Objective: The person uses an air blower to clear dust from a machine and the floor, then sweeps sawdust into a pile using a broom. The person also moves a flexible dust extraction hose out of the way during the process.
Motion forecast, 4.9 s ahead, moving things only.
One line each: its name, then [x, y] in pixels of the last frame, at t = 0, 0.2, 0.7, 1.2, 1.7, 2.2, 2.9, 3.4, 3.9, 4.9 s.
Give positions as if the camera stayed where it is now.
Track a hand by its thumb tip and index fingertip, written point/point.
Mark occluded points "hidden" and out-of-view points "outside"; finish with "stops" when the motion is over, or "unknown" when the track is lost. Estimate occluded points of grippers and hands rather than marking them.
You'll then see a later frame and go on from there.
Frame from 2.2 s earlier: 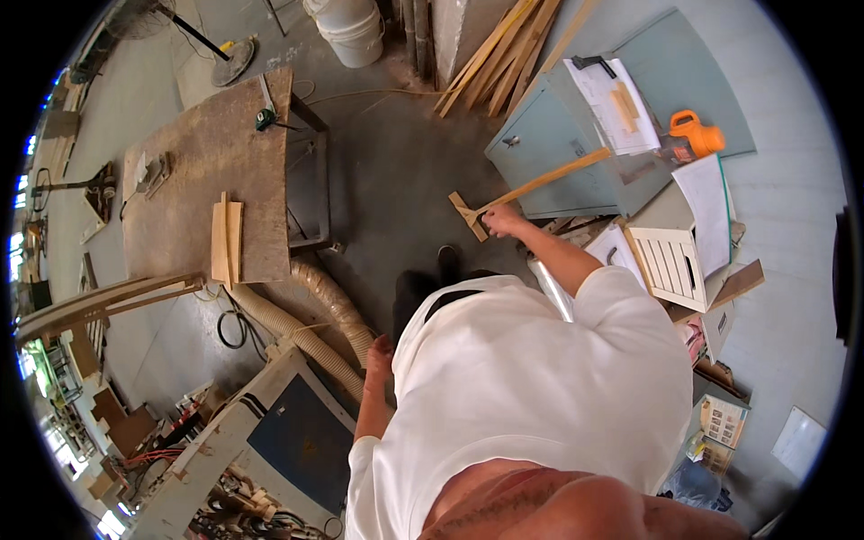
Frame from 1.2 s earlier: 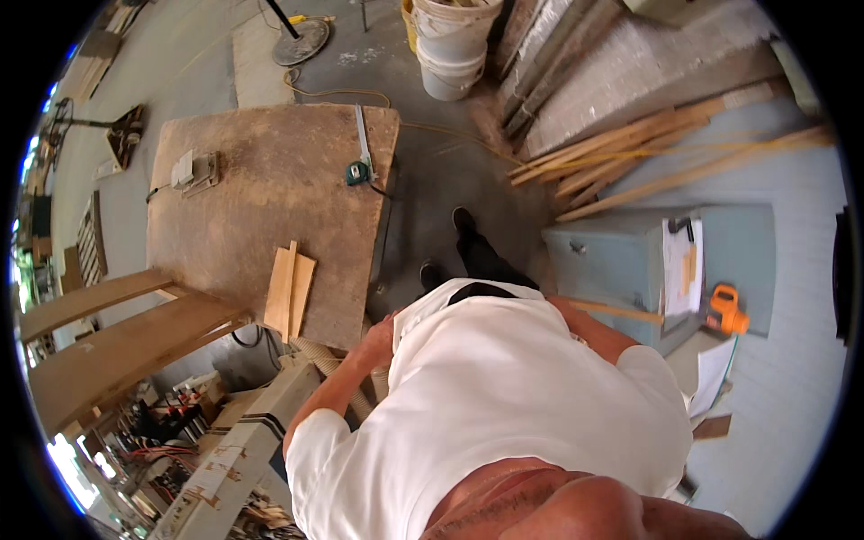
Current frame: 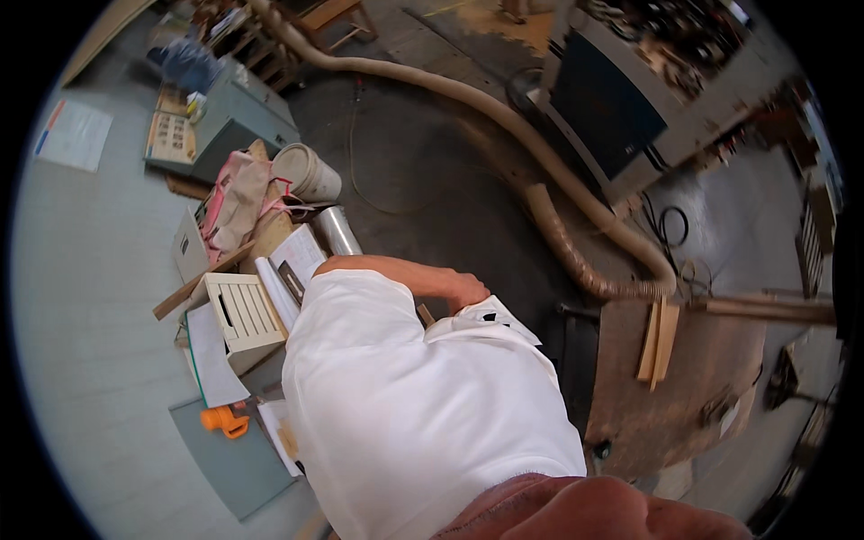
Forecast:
left hand: [459, 320]/[479, 308] [449, 310]/[465, 295] [463, 298]/[460, 273] [476, 293]/[460, 276] [450, 239]/[444, 217] [407, 212]/[401, 205] [377, 148]/[380, 150] [390, 112]/[390, 118] [311, 42]/[309, 45] [363, 4]/[364, 9]
right hand: [564, 403]/[562, 407] [573, 368]/[572, 374] [588, 271]/[593, 272] [529, 195]/[532, 197] [552, 193]/[556, 193] [500, 134]/[502, 140] [462, 86]/[466, 90] [460, 45]/[461, 44] [442, 44]/[442, 44] outside

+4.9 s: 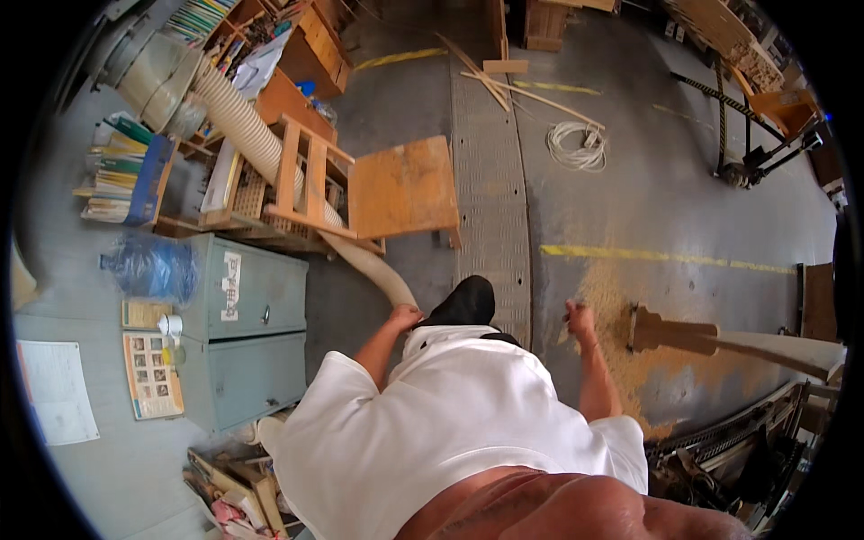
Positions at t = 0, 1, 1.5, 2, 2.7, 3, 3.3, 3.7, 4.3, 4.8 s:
left hand: [422, 313]/[419, 318] [433, 174]/[429, 179] [439, 139]/[437, 146] [390, 73]/[387, 78] [372, 56]/[372, 60] [376, 41]/[376, 45] [362, 14]/[361, 18] outside/[385, 2] outside outside
right hand: [567, 299]/[565, 310] [554, 180]/[556, 189] [538, 101]/[541, 108] [504, 103]/[505, 104] [449, 13]/[453, 17] outside outside/[440, 2] [444, 5]/[447, 9] outside outside

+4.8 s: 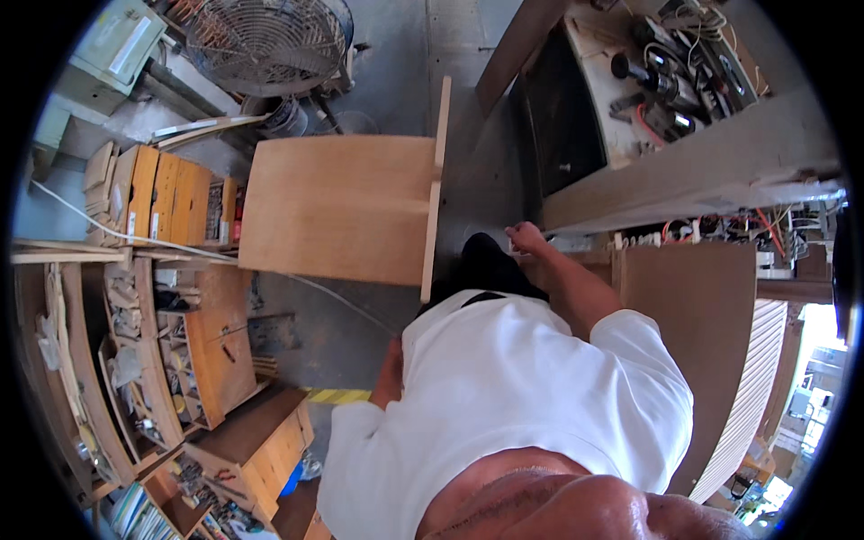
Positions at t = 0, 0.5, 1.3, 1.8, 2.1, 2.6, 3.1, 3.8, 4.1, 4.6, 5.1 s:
left hand: [408, 336]/[408, 339] [435, 268]/[434, 275] [420, 129]/[421, 138] [375, 64]/[378, 72] [372, 30]/[376, 36] [265, 3]/[257, 14] outside/[229, 8] outside outside outside outside
right hand: [499, 228]/[507, 239] [484, 156]/[498, 165] [461, 68]/[471, 76] [446, 22]/[456, 27] [437, 7]/[444, 11] outside outside/[428, 5] outside/[419, 4] [448, 31]/[448, 38] [449, 61]/[447, 65] [435, 39]/[427, 42]

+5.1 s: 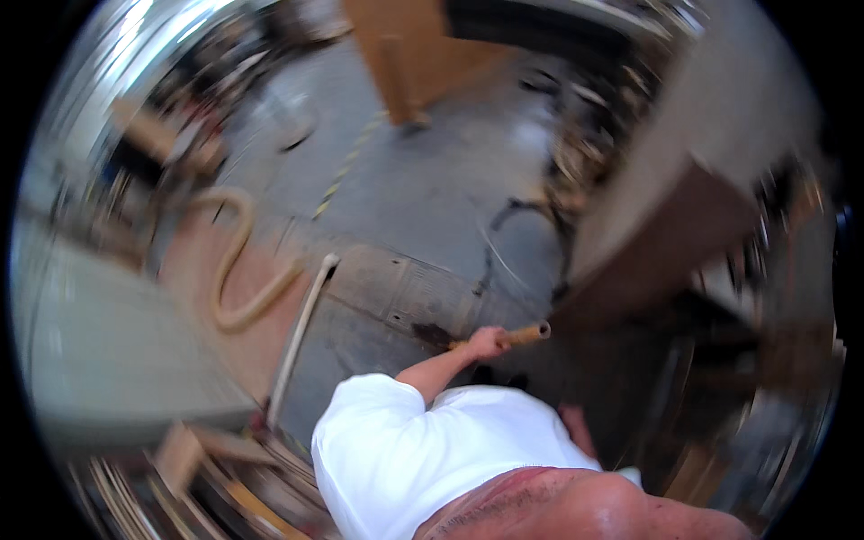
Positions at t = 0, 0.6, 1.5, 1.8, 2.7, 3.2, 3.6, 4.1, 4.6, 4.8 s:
bamboo-handled broom with dark bristles: [466, 346] [577, 349] [762, 367] [774, 398] [791, 433] [793, 431] [806, 419] [812, 400] [820, 371] [821, 359]
left hand: [510, 344]/[506, 339] [592, 373]/[579, 372] [768, 384]/[764, 381] [781, 401]/[778, 399] [791, 433]/[791, 431] [795, 444]/[795, 447] [793, 436]/[793, 439] [803, 419]/[802, 421] [815, 389]/[816, 388] [818, 373]/[819, 371]
right hand: [566, 398]/[562, 406] [575, 434]/[573, 440] [717, 388]/[713, 386] [768, 402]/[767, 404] [790, 443]/[786, 448] unknown

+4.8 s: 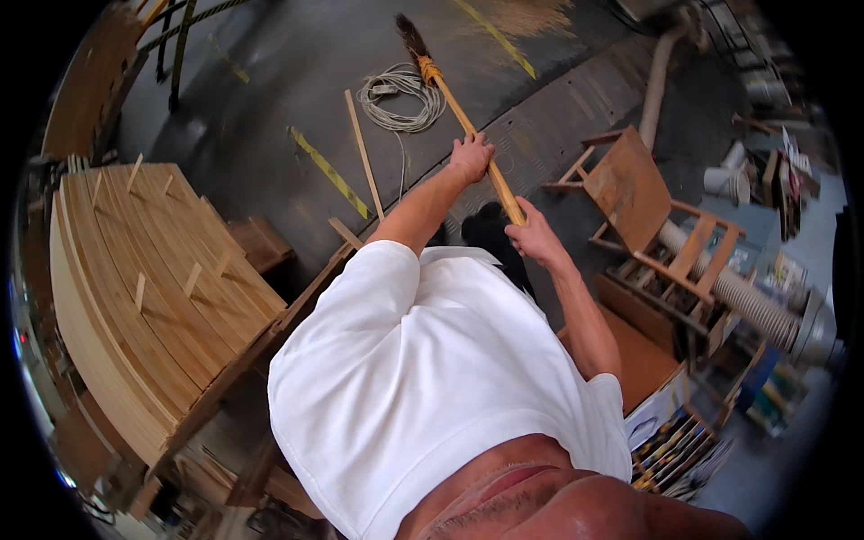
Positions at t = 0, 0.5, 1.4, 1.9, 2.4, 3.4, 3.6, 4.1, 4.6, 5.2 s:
bamboo-handled broom with dark bristles: [466, 126] [497, 27] [528, 58] [489, 33] [481, 39] [535, 53] [566, 55] [626, 33] [588, 51] [646, 9]
left hand: [483, 165]/[490, 153] [437, 124]/[425, 122] [432, 100]/[425, 104] [436, 169]/[431, 177] [445, 164]/[440, 167] [516, 124]/[507, 128] [512, 138]/[505, 144] [513, 142]/[506, 146] [521, 107]/[513, 111] [559, 51]/[550, 53]
right hand: [510, 232]/[515, 203] [570, 102]/[562, 85] [596, 120]/[595, 116] [566, 71]/[571, 73] [561, 54]/[563, 53] [606, 59]/[600, 58] [641, 62]/[637, 59] [688, 60]/[689, 60] [655, 59]/[652, 57] [700, 38]/[700, 38]

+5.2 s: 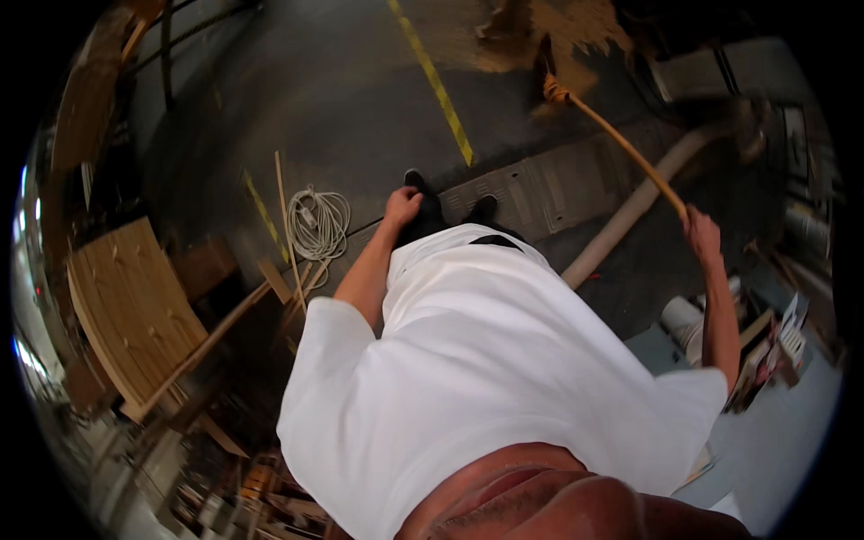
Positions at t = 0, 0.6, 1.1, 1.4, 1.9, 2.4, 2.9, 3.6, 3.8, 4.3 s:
bamboo-handled broom with dark bristles: [610, 131] [314, 91] [416, 77] [374, 68] [482, 99] [557, 119] [417, 19] outside [422, 23] [436, 125]
left hand: [418, 197]/[414, 192] [339, 154]/[338, 152] [353, 141]/[353, 145] [358, 102]/[358, 101] [357, 161]/[355, 162] [409, 93]/[407, 93] [374, 42]/[374, 44] [315, 106]/[314, 111] [330, 70]/[331, 74] [366, 84]/[366, 84]
right hand: [681, 209]/[685, 204] [390, 103]/[391, 100] [505, 125]/[515, 129] [454, 115]/[463, 113] [544, 186]/[549, 179] [611, 232]/[615, 232] [484, 87]/[494, 87] [431, 33]/[440, 33] [428, 96]/[438, 95] [425, 240]/[438, 230]

